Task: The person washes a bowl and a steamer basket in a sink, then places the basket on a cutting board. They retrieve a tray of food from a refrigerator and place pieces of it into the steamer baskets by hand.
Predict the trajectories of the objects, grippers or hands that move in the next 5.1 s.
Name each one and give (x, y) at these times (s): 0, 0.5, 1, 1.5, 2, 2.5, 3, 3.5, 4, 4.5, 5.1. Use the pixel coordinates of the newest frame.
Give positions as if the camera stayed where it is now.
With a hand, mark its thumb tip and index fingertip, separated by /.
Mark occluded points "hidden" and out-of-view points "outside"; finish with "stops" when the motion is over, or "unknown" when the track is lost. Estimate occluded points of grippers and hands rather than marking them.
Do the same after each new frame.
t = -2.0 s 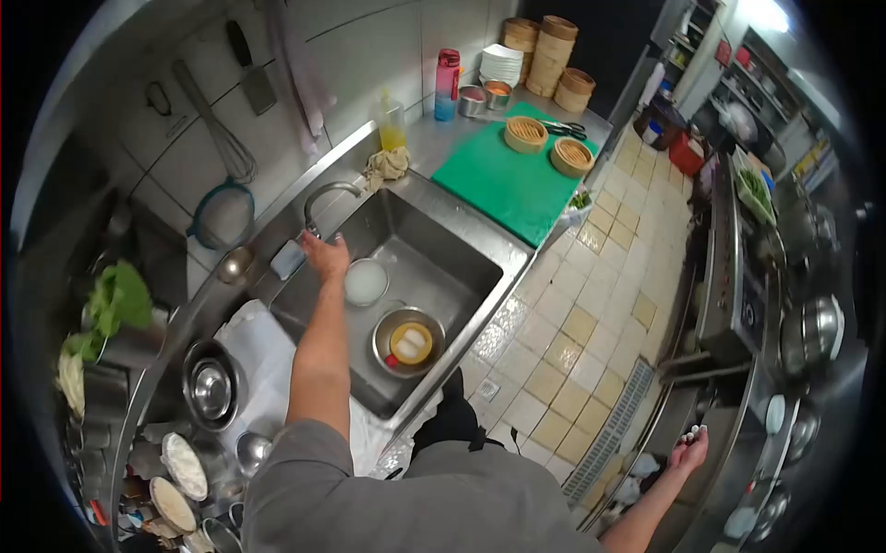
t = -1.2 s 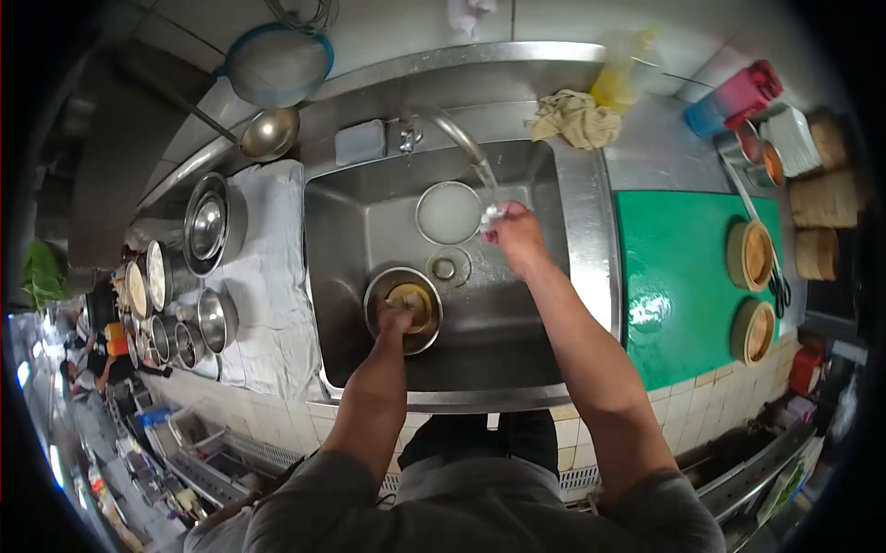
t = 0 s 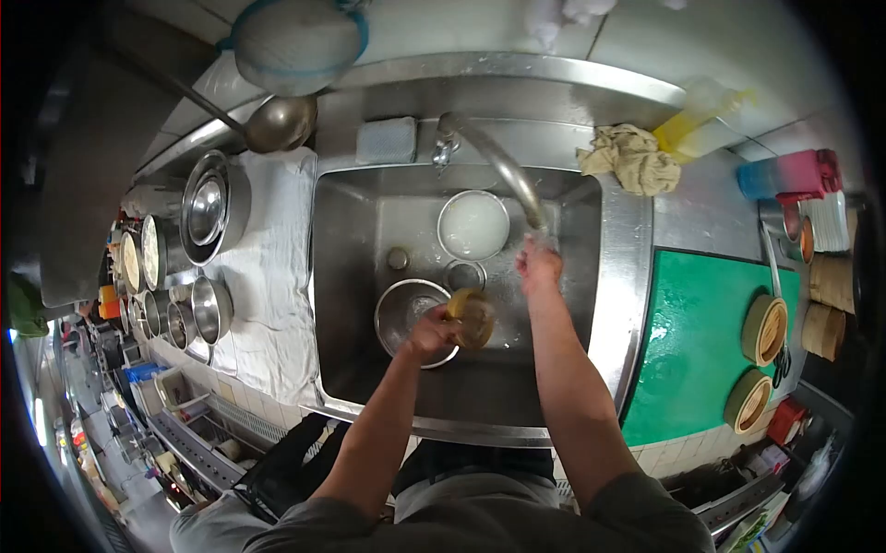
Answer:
yellow bowl: (471, 319) (525, 267) stops
left hand: (464, 324)/(466, 316) (538, 243)/(555, 246) (579, 237)/(576, 242) (537, 197)/(520, 208) (531, 211)/(552, 222) (537, 194)/(560, 196) (565, 220)/(568, 225) (478, 342)/(474, 337) (524, 401)/(517, 391) (605, 466)/(597, 446) (687, 453)/(701, 405)
right hand: (530, 241)/(535, 238) (537, 246)/(530, 243) (564, 245)/(536, 242) (546, 252)/(534, 246) (537, 239)/(529, 226) (549, 221)/(540, 209) (545, 246)/(537, 246) (601, 396)/(586, 371) unknown

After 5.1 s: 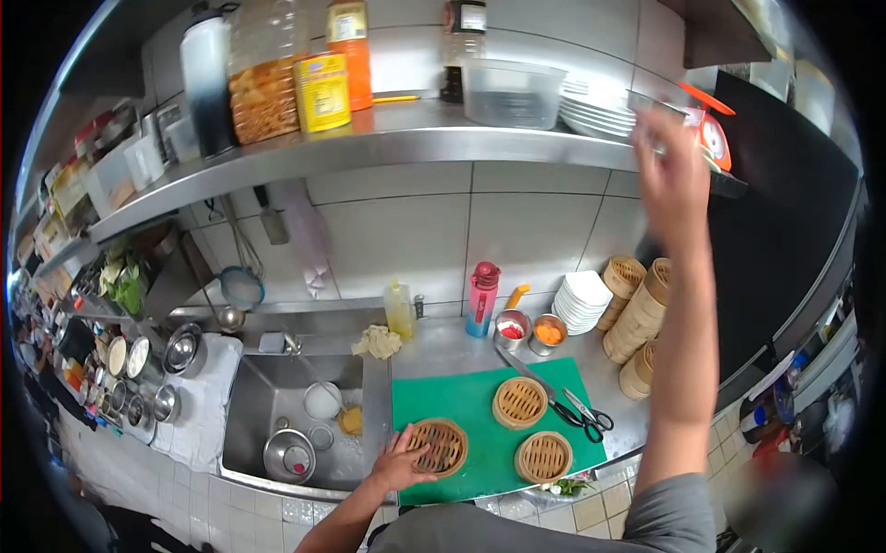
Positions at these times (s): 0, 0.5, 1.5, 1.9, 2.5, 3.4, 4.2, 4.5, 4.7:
left hand: (437, 481)/(431, 447) (431, 479)/(412, 426) (458, 480)/(440, 453) (458, 480)/(441, 454) unknown
right hand: (640, 138)/(643, 118) (644, 204)/(639, 200) (505, 70)/(497, 62) (516, 58)/(513, 56) unknown

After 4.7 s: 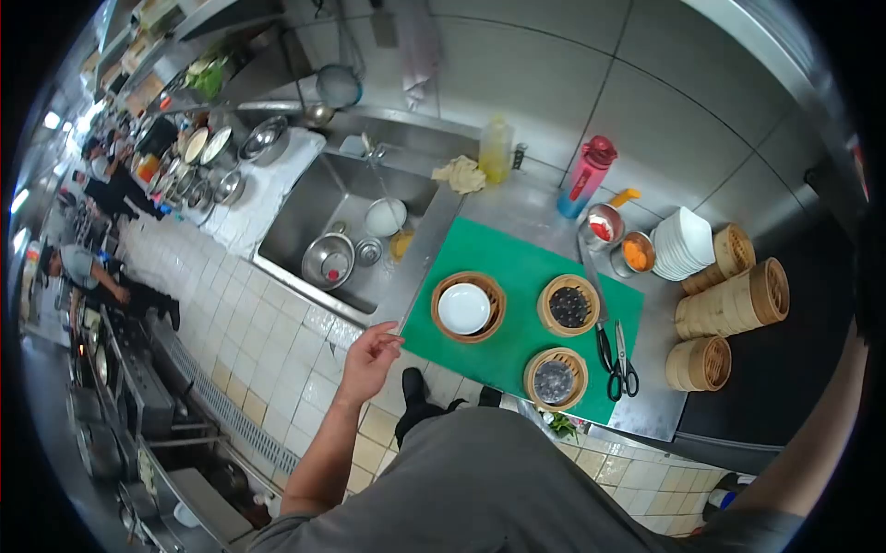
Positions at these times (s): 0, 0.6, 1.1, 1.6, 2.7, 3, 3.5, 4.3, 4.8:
translucent liner sheet: hidden hidden hidden hidden (603, 340) (570, 362) (557, 378) stops
left hand: (396, 348)/(396, 326) (577, 313)/(575, 309) (570, 314)/(570, 301) (569, 322)/(569, 310) (588, 348)/(595, 323) (573, 362)/(568, 360) (565, 369)/(569, 360) (554, 376)/(551, 366) (547, 382)/(546, 357)

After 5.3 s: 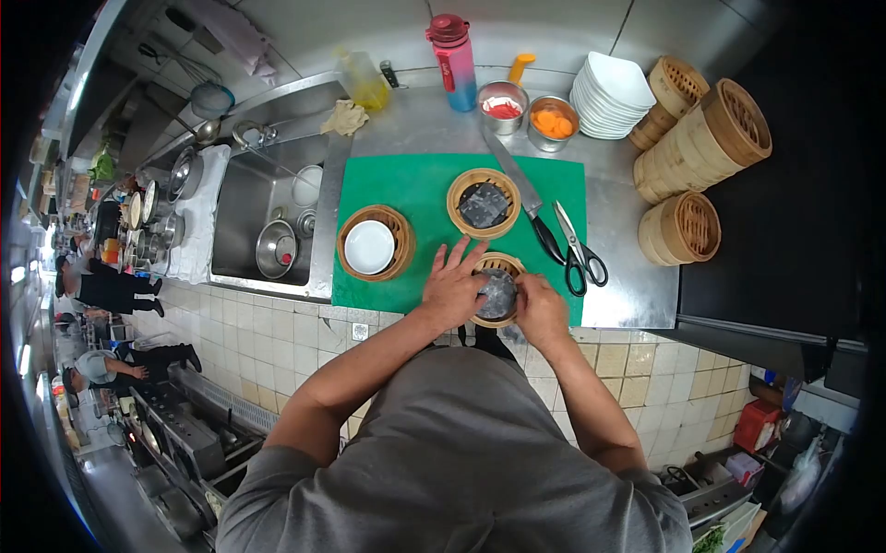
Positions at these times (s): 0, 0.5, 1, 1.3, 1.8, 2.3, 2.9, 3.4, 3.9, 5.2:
black-handled kitchen knife: (525, 194) (525, 194) (530, 183) (525, 180) (457, 138) (383, 51) (415, 71) stops
lower refrigerator door: hidden hidden hidden hidden hidden hidden hidden (725, 339) (725, 339) (787, 393)
left hand: (482, 300)/(483, 285) (349, 219)/(348, 208) (272, 167)/(273, 168) (267, 144)/(271, 146) (261, 140)/(270, 143) (219, 226)/(223, 223) (206, 256)/(208, 256) (437, 372)/(458, 344) (828, 433)/(822, 397) (754, 305)/(748, 296)
right hand: (518, 296)/(518, 282) (540, 281)/(543, 272) (568, 245)/(576, 244) (541, 249)/(553, 237) (488, 166)/(493, 144) (366, 29)/(370, 25) (320, 167)/(321, 167) (536, 480)/(552, 478) (531, 542)/(541, 541) unknown

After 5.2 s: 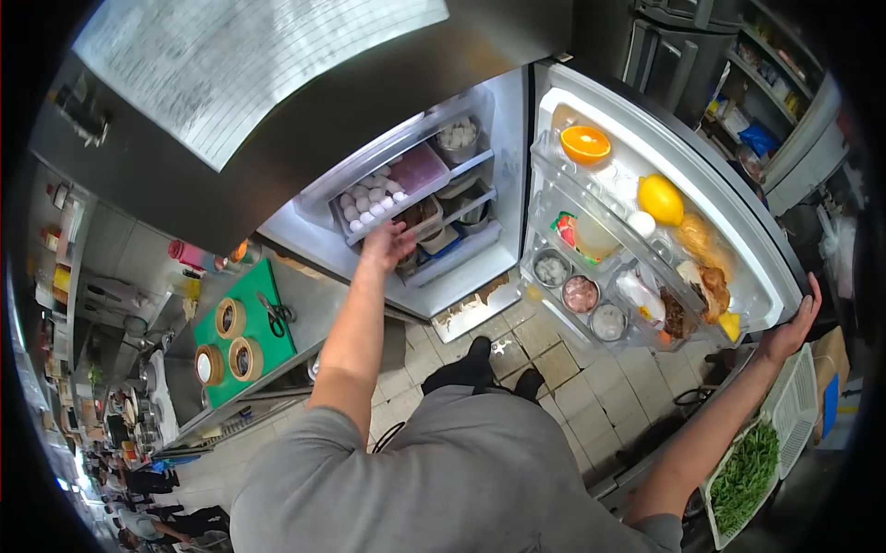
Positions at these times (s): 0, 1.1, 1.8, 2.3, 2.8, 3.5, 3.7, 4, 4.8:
lower refrigerator door: (658, 228) (629, 229) (644, 229) stops
wrapped brown food packet: hidden (386, 326) (283, 278) stops
clear plastic tray of dumplings: hidden hidden hidden hidden hidden hidden hidden (375, 197) (385, 291)
left hand: (399, 227)/(400, 224) (365, 330)/(374, 322) (344, 328)/(349, 318) (290, 373)/(294, 369) (245, 361)/(246, 361) (311, 289)/(329, 272) (282, 241)/(316, 220) (305, 236)/(335, 218) (348, 370)/(349, 326)
right hand: (809, 300)/(809, 274) (809, 287)/(811, 259) (415, 130)/(418, 116) (438, 81)/(439, 76) (440, 81)/(437, 79) (425, 104)/(413, 107) (425, 106)/(417, 111) (447, 148)/(443, 131) (481, 332)/(486, 292)

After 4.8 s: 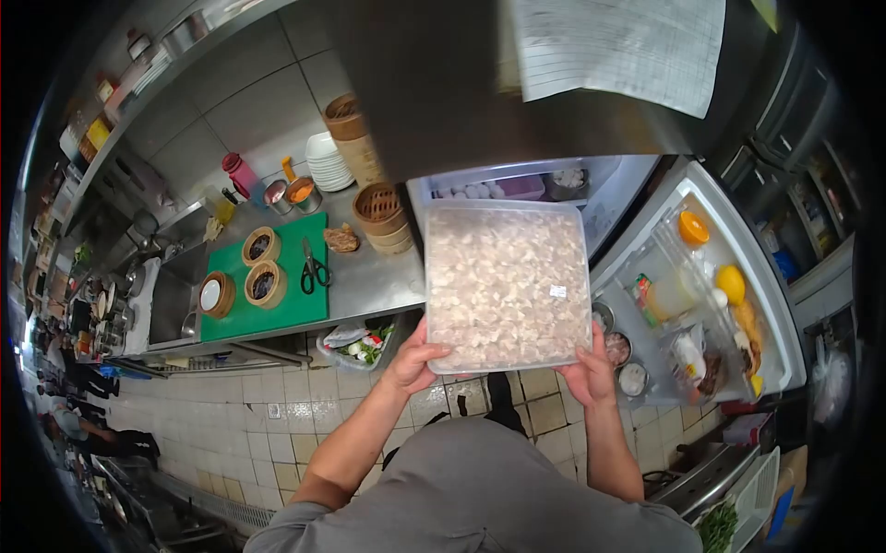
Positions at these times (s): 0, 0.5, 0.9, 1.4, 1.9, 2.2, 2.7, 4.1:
large dark bamboo steamer basket: (216, 294) (216, 294) (216, 294) (216, 294) (217, 284) (218, 265) stops
clear plastic tray of dumplings: (507, 286) (307, 379) (251, 381) (250, 341) (258, 340) (240, 346) (210, 346) (201, 352)
left hand: (448, 351)/(452, 308) (299, 442)/(293, 401) (238, 436)/(238, 412) (236, 399)/(250, 388) (200, 304)/(206, 302) (212, 330)/(221, 332) (187, 364)/(197, 369) (191, 376)/(204, 374)
right hand: (579, 350)/(585, 317) (418, 396)/(417, 384) (284, 324)/(277, 334) (282, 338)/(287, 336) (276, 356)/(289, 350) (255, 371)/(269, 367) (231, 368)/(238, 365) (218, 375)/(221, 378)

